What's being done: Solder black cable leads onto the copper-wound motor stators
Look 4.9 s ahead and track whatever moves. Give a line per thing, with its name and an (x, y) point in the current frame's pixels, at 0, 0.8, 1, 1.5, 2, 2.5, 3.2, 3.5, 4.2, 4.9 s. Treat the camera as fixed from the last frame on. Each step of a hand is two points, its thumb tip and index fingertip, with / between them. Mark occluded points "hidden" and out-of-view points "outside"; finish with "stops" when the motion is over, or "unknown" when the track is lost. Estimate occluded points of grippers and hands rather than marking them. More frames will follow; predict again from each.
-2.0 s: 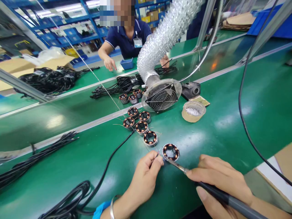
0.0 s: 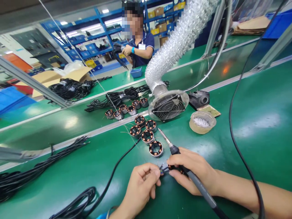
soldering iron: (188, 172) (183, 182) (188, 175) (189, 163) (190, 167) (188, 165) (188, 167) (189, 165) (186, 167) (187, 163)
copper-wound stator: (173, 167) (185, 184) (188, 189) (198, 204) stops
copper-wound stator: (156, 148) (156, 148) (156, 148) (170, 162) (175, 162) (176, 162) (176, 163) (177, 162) (179, 165) (177, 162)
black cable: (162, 172) (164, 188) (153, 190) (151, 209) stops
black cable: (82, 204) (82, 204) (82, 204) (82, 204) (82, 204) (82, 204) (82, 204) outside (83, 212) (82, 207)
thin solder wire: (109, 97) (102, 106) (117, 89) (117, 89) (117, 89) (117, 89) (117, 89) (124, 89) (138, 87) (116, 94)
left hand: (163, 169)/(162, 177) (166, 182)/(174, 189) (154, 163)/(161, 170) (164, 153)/(166, 151) (163, 159)/(157, 167) (173, 165)/(164, 169) (181, 185)/(177, 195) (139, 152)/(140, 151) (161, 163)/(158, 175) (160, 159)/(162, 168)
right hand: (176, 169)/(168, 166) (175, 176)/(167, 178) (178, 174)/(171, 169) (181, 166)/(169, 156) (177, 173)/(173, 158) (175, 170)/(172, 156) (175, 170)/(172, 159) (178, 168)/(174, 157) (173, 168)/(166, 163) (170, 165)/(165, 155)

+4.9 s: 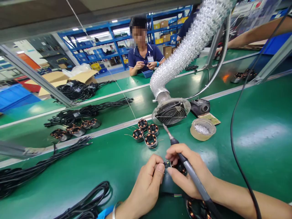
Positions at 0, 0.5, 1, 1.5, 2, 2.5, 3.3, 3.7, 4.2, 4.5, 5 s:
soldering iron: (188, 167) (188, 171) (189, 167) (183, 164) (191, 164) (214, 172) (211, 177) (208, 197) (208, 185) (194, 172) (187, 175)
black cable: (94, 200) (91, 201) (94, 197) (100, 190) stops
thin solder wire: (125, 99) (124, 93) (119, 98) (121, 101) (123, 99) (126, 100) (127, 103) (127, 103) (127, 103) (126, 102) (123, 102)
left hand: (162, 162)/(163, 171) (165, 161)/(164, 172) (166, 162)/(162, 173) (163, 158)/(159, 167) (161, 158)/(160, 166) (161, 158)/(160, 167) (162, 159)/(162, 169) stops
right hand: (172, 168)/(167, 157) (171, 170)/(167, 160) (171, 159)/(165, 159) (170, 157)/(163, 154) (177, 156)/(169, 153) (194, 166)/(185, 163) (191, 172)/(182, 168) (192, 185)/(179, 179) (191, 174)/(182, 164) (178, 161)/(170, 160) (174, 165)/(167, 164)

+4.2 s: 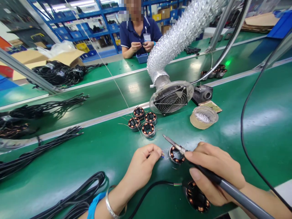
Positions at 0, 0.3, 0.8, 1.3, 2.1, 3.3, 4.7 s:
soldering iron: (217, 179) (197, 163) (189, 166) (189, 166) (226, 168) (231, 190) (231, 189)
thin solder wire: (118, 85) (117, 84) (112, 84) (109, 84) (110, 85) stops
left hand: (161, 150)/(160, 160) (161, 150)/(160, 160) (163, 151)/(160, 161) (162, 151)/(159, 165) (162, 154)/(161, 166) stops
right hand: (194, 166)/(186, 157) (179, 152)/(170, 152) (174, 156)/(166, 155) (175, 153)/(167, 153) (200, 164)/(191, 160) (206, 181)/(192, 174) (205, 180)/(191, 174)

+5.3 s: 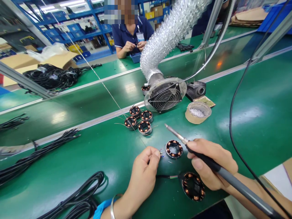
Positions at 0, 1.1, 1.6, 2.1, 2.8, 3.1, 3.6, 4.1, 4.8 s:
soldering iron: (217, 168) (192, 163) (188, 159) (224, 176) (221, 190) (232, 184) (233, 158) (221, 199) (231, 196)
left hand: (158, 150)/(158, 162) (165, 151)/(161, 162) (163, 150)/(161, 161) (162, 151)/(161, 162) stops
right hand: (193, 157)/(187, 145) (174, 159)/(168, 155) (172, 151)/(166, 150) (201, 170)/(188, 160) (198, 177)/(184, 171) (205, 169)/(193, 160) (210, 146)/(207, 137) (199, 185)/(187, 176) (208, 178)/(197, 172)

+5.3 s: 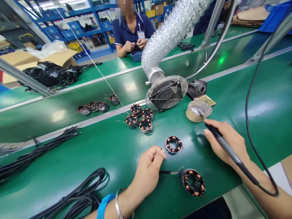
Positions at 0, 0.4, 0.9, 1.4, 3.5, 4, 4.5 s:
soldering iron: (222, 141) (226, 149) (183, 152) (186, 152) hidden (119, 97) (130, 76)
copper-wound stator: (193, 182) (193, 182) (193, 182) (193, 182) hidden (109, 107) hidden
copper-wound stator: (173, 145) (173, 145) (171, 148) (172, 146) hidden (117, 96) hidden
black cable: (163, 172) (163, 172) (163, 172) (163, 172) outside outside (94, 93)
black cable: (88, 189) (88, 188) (88, 186) (93, 180) (81, 211) outside (102, 87)
thin solder wire: (109, 85) (109, 84) (105, 82) (105, 82) (31, 88) hidden hidden
left hand: (164, 150)/(163, 160) (164, 150)/(163, 161) (163, 146)/(163, 158) (169, 150)/(167, 156) outside outside (81, 107)/(78, 104)
right hand: (208, 131)/(207, 122) (207, 135)/(203, 128) (174, 150)/(166, 148) (174, 147)/(168, 146) unknown

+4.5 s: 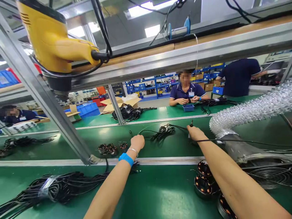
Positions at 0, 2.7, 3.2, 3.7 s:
wrapped bundle of black cables: (51, 187) outside outside outside
left hand: (147, 142)/(144, 138) outside outside unknown

